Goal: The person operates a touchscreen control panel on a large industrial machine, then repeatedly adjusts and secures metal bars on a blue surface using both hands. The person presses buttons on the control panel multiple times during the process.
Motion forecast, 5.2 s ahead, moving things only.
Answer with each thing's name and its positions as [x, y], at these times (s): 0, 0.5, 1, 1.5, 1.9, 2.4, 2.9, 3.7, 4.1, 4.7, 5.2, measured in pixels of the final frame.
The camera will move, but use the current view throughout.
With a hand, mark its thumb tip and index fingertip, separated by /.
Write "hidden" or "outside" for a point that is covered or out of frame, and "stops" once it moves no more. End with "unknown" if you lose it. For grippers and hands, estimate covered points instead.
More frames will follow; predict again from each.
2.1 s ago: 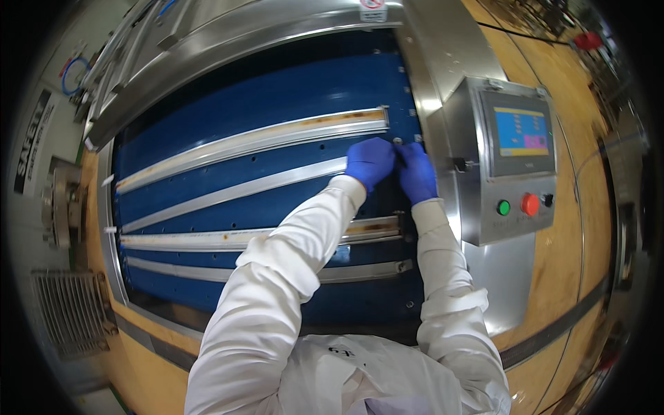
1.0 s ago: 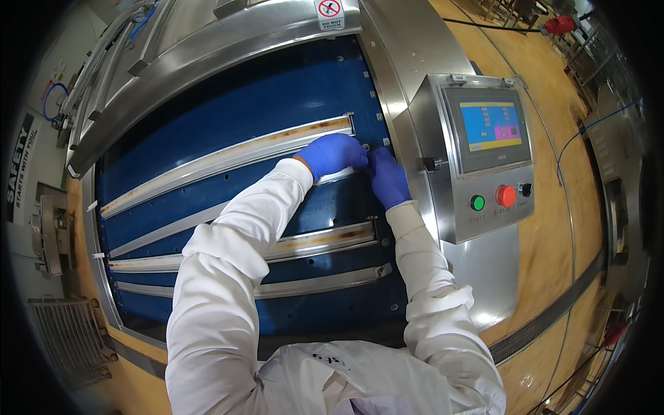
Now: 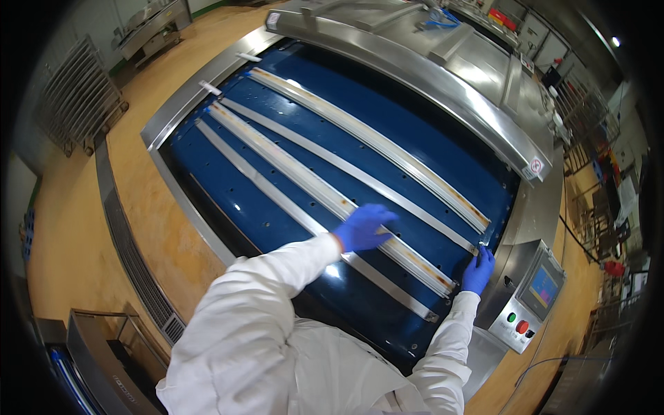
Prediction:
thin flat metal strip: [358, 174] [342, 162] [342, 162] [342, 162] [320, 165] [322, 152] [327, 149] [326, 146] stops
left hand: [390, 236]/[394, 218] [192, 226]/[195, 217] [187, 200]/[190, 192] [207, 134]/[212, 128] [232, 89]/[238, 87] [241, 93]/[247, 90] [244, 87]/[248, 88] [245, 88]/[249, 86] [250, 88]/[251, 85] [246, 80]/[251, 80] [251, 87]/[250, 88]
right hand: [478, 257]/[483, 248] [373, 201]/[342, 158] [305, 142]/[289, 115] [251, 130]/[246, 130] [266, 130]/[268, 127] [277, 116]/[280, 117] [279, 113]/[282, 114] stops

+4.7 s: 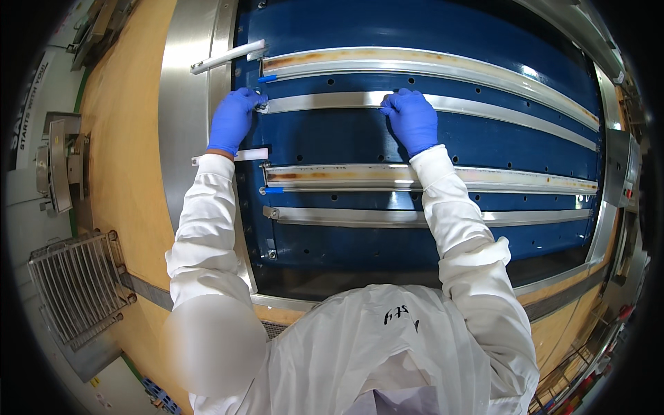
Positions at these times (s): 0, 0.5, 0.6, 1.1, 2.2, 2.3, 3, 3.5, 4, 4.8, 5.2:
thin flat metal strip: [440, 104] [443, 105] [441, 104] [450, 88] stops
thin flat metal strip: [417, 218] [417, 218] [417, 218] [417, 218] [448, 231] [448, 233] [440, 233] [444, 231] [467, 220] [450, 220] [453, 218]
left hand: [256, 99]/[261, 92] [268, 101]/[260, 101] [268, 103]/[260, 98] [271, 198]/[258, 202] [275, 205]/[275, 211] [274, 205]/[274, 211] [278, 212]/[272, 219] [277, 215]/[272, 211] [276, 209]/[268, 208] [277, 205]/[275, 211] [278, 210]/[272, 206]
right hand: [384, 107]/[389, 107] [385, 106]/[390, 106] [385, 106]/[390, 106] [367, 221]/[375, 208] [363, 225]/[370, 220] [363, 225]/[370, 220] [366, 224]/[373, 218] [366, 224]/[373, 218] [360, 220]/[364, 213] [365, 221]/[371, 212] [364, 221]/[370, 211]

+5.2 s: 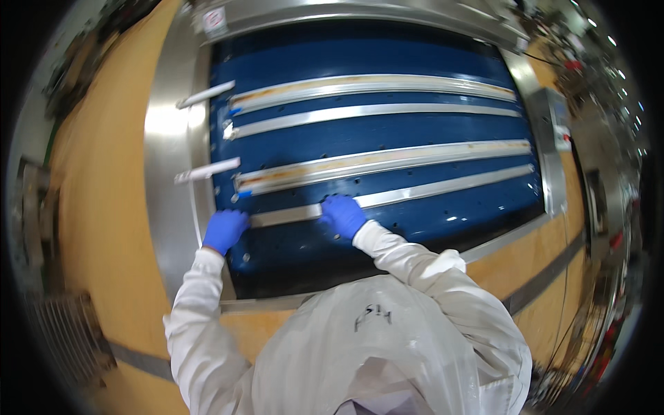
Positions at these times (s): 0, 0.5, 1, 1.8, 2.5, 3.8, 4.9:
thin flat metal strip: [394, 195] [422, 188] [478, 180] stops
left hand: [248, 224]/[243, 222] [260, 222]/[252, 225] [417, 196]/[415, 198] [466, 200]/[465, 199] [470, 204]/[469, 203] [476, 213]/[473, 189] [477, 202]/[478, 186]
right hand: [322, 220]/[325, 211] [428, 176]/[434, 169] [542, 144]/[546, 147] [556, 127]/[558, 134] [551, 131]/[553, 130] [554, 135]/[556, 131] [556, 122]/[553, 120]

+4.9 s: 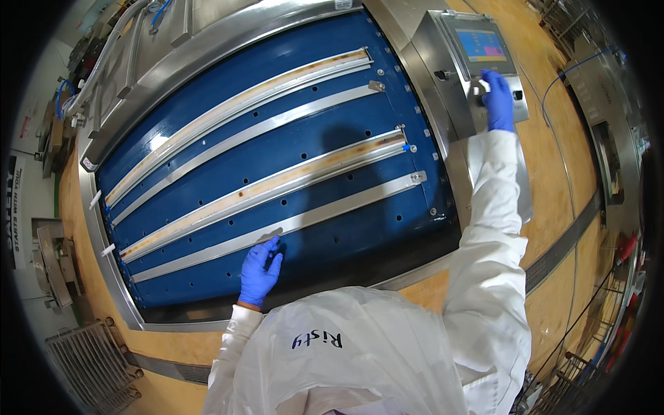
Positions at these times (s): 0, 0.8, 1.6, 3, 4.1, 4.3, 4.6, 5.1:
left hand: [279, 257]/[275, 237] [263, 188]/[263, 177] [259, 156]/[248, 138] stops
right hand: [483, 71]/[478, 68] [371, 85]/[377, 78] [377, 79]/[389, 85] [377, 87]/[378, 78] [377, 82]/[387, 77] [389, 87]/[397, 83] [393, 86]/[395, 78] [393, 80]/[399, 82]

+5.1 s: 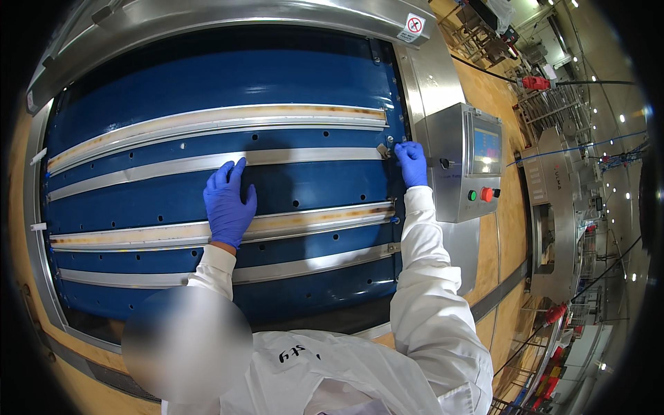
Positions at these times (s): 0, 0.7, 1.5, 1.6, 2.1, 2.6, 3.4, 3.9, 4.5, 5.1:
left hand: [249, 187]/[243, 159] [248, 187]/[242, 159] [242, 172]/[241, 162] [241, 169]/[241, 162] [242, 168]/[242, 162] [242, 167]/[242, 162] [242, 168]/[241, 162] [243, 169]/[243, 162] [250, 165]/[248, 159] [253, 163]/[250, 157]
right hand: [392, 148]/[395, 151] [375, 149]/[382, 146] [386, 161]/[386, 147] [385, 160]/[386, 147] [386, 156]/[387, 146] [400, 166]/[398, 150] [400, 158]/[393, 153] [386, 151]/[390, 154] [391, 145]/[399, 146] [393, 146]/[399, 144]

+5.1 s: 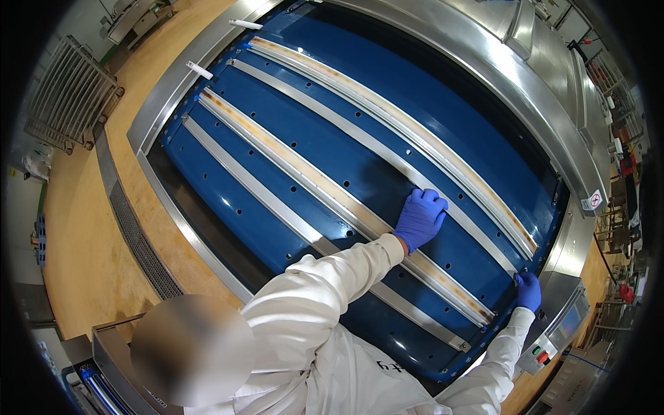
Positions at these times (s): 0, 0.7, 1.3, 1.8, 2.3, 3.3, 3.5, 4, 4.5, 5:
thin flat metal strip: [399, 164] [402, 156] [344, 125] stops
left hand: [444, 212]/[445, 206] [437, 210]/[439, 193] [221, 196]/[224, 194] [198, 141]/[200, 139] [201, 61]/[204, 57] [222, 59]/[225, 57] [223, 59]/[226, 57] [220, 62]/[219, 62] [189, 47]/[187, 49] [124, 121]/[118, 115]
right hand: [518, 276]/[522, 278] [520, 266]/[527, 267] [459, 261]/[464, 258] [340, 211]/[351, 198] [315, 210]/[350, 190] [311, 207]/[345, 192] unknown

